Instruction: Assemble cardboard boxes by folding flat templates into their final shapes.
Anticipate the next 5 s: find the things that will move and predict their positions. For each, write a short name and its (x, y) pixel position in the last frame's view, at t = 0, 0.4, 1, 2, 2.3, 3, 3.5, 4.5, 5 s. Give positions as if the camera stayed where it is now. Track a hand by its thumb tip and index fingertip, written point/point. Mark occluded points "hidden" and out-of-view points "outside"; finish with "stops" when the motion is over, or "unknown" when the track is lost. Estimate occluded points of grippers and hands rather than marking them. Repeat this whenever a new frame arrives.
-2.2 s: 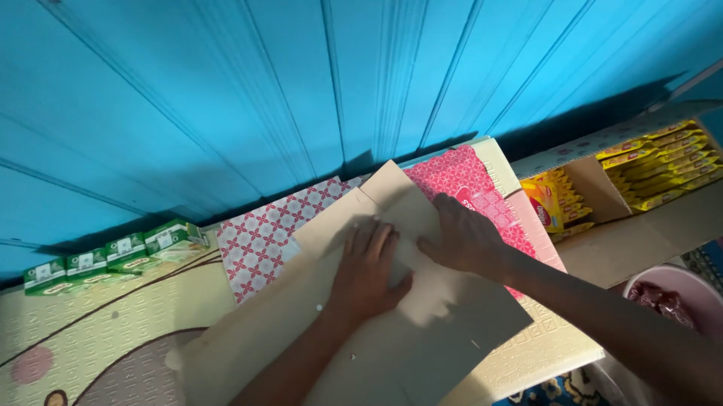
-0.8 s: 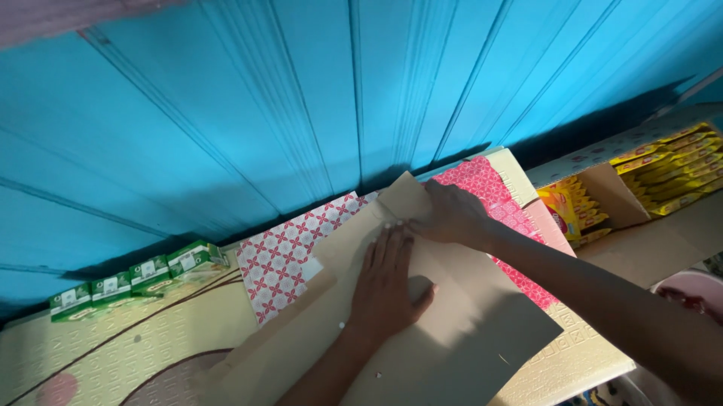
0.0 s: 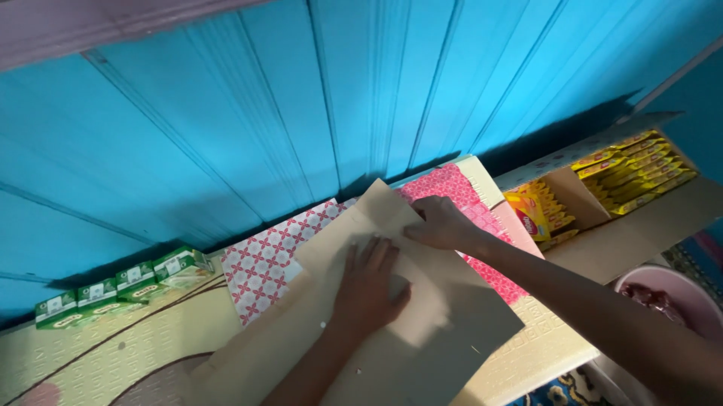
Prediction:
flat brown cardboard box template: (359, 329) (359, 330) (362, 329) (362, 331) (361, 335) (362, 334) (360, 336) (409, 312) (411, 315)
left hand: (409, 287)/(398, 251) (411, 291)/(401, 252) (412, 294)/(413, 265) (442, 341)/(439, 286) (457, 348)/(439, 292) (463, 369)/(459, 318) (463, 376)/(468, 327) (435, 239)/(454, 202) (432, 235)/(447, 201)
right hand: (410, 229)/(406, 225) (421, 251)/(434, 237) (449, 271)/(455, 255) (465, 292)/(455, 264) (468, 294)/(450, 264) (484, 296)/(445, 247) (472, 301)/(444, 245) (479, 251)/(479, 224) (469, 247)/(471, 216)

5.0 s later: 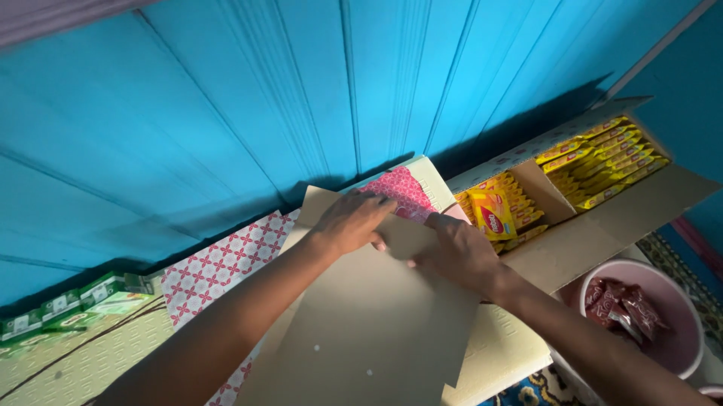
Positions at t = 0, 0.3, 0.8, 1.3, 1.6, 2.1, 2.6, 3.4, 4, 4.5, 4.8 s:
flat brown cardboard box template: (356, 332) (354, 330) (355, 330) (356, 327) (353, 333) (281, 401) (275, 352) outside outside outside outside
left hand: (381, 246)/(395, 210) (380, 245)/(395, 210) (362, 246)/(376, 214) (355, 233)/(362, 216) (350, 239)/(373, 201) outside outside outside outside outside outside
right hand: (415, 259)/(419, 225) (393, 257)/(407, 217) (393, 244)/(401, 218) (384, 247)/(397, 214) (391, 247)/(400, 217) (387, 319)/(387, 308) (375, 368)/(380, 336) (332, 365)/(290, 382) (294, 370)/(263, 386) (302, 357)/(258, 377) (296, 362)/(253, 377)

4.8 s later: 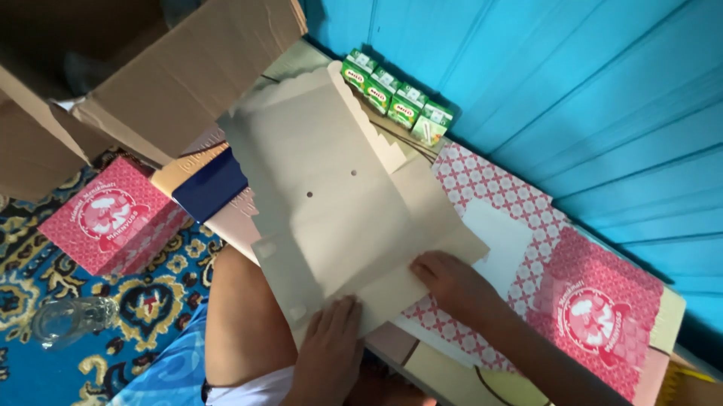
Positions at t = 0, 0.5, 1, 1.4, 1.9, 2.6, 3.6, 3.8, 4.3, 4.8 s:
left hand: (359, 340)/(359, 304) (365, 363)/(350, 301) (327, 346)/(324, 303) (316, 336)/(321, 290) (304, 327)/(320, 290) (304, 323)/(320, 290) stops
right hand: (436, 287)/(412, 262) (419, 294)/(399, 277) (406, 305)/(390, 280) (388, 303)/(377, 288) (378, 306)/(371, 294) (356, 314)/(350, 304) (345, 324)/(337, 311) (359, 313)/(347, 301) (376, 299)/(367, 285) (411, 299)/(385, 279)

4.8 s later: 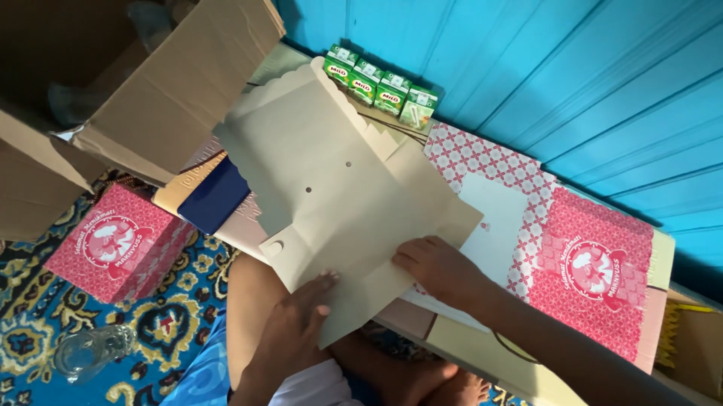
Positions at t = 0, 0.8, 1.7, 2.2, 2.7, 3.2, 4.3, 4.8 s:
left hand: (326, 304)/(337, 277) (326, 303)/(335, 277) (328, 303)/(335, 278) (326, 304)/(335, 278) (324, 306)/(335, 278) (323, 305)/(331, 278) (326, 306)/(333, 277) (372, 329)/(348, 277)
right hand: (421, 274)/(394, 259) (451, 256)/(426, 236) (440, 260)/(412, 247) (421, 272)/(399, 261) (404, 277)/(387, 270) (387, 296)/(369, 282) (359, 304)/(348, 301) (401, 289)/(395, 272)

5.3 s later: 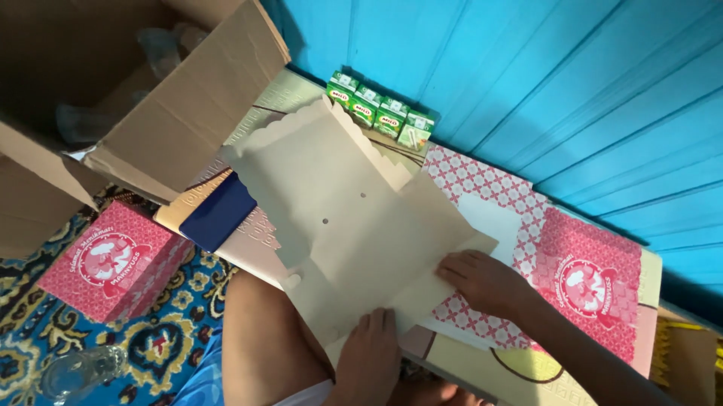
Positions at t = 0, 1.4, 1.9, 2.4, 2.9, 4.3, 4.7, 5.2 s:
flat brown cardboard box template: (358, 231) (358, 232) (358, 232) (359, 232) (388, 251) (435, 269) (440, 267) (441, 264)
left hand: (393, 341)/(393, 327) (376, 337)/(387, 327) (387, 334)/(383, 333) (383, 357)/(393, 318) (478, 389)/(492, 371) (509, 285)/(521, 253) (511, 284)/(521, 248) (513, 281)/(523, 241)
right hand: (458, 287)/(436, 271) (464, 275)/(438, 270) (458, 286)/(437, 271) (458, 288)/(438, 270) (516, 272)/(492, 250) (529, 286)/(543, 251) (530, 287)/(543, 251) (526, 298)/(545, 268)

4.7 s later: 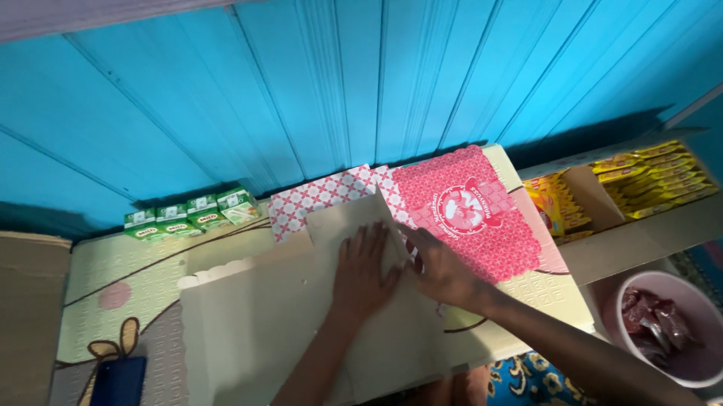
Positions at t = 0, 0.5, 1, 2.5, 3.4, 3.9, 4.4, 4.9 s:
left hand: (399, 267)/(386, 230) (399, 262)/(383, 224) (395, 264)/(383, 234) (406, 275)/(387, 245) (405, 293)/(397, 260) (411, 295)/(399, 262) (415, 298)/(402, 272) (409, 299)/(404, 280)
right hand: (407, 262)/(395, 225) (416, 269)/(412, 234) (423, 264)/(416, 233) (428, 268)/(425, 237) (421, 279)/(405, 259) (429, 276)/(422, 246) (431, 284)/(424, 243) (430, 295)/(422, 253)

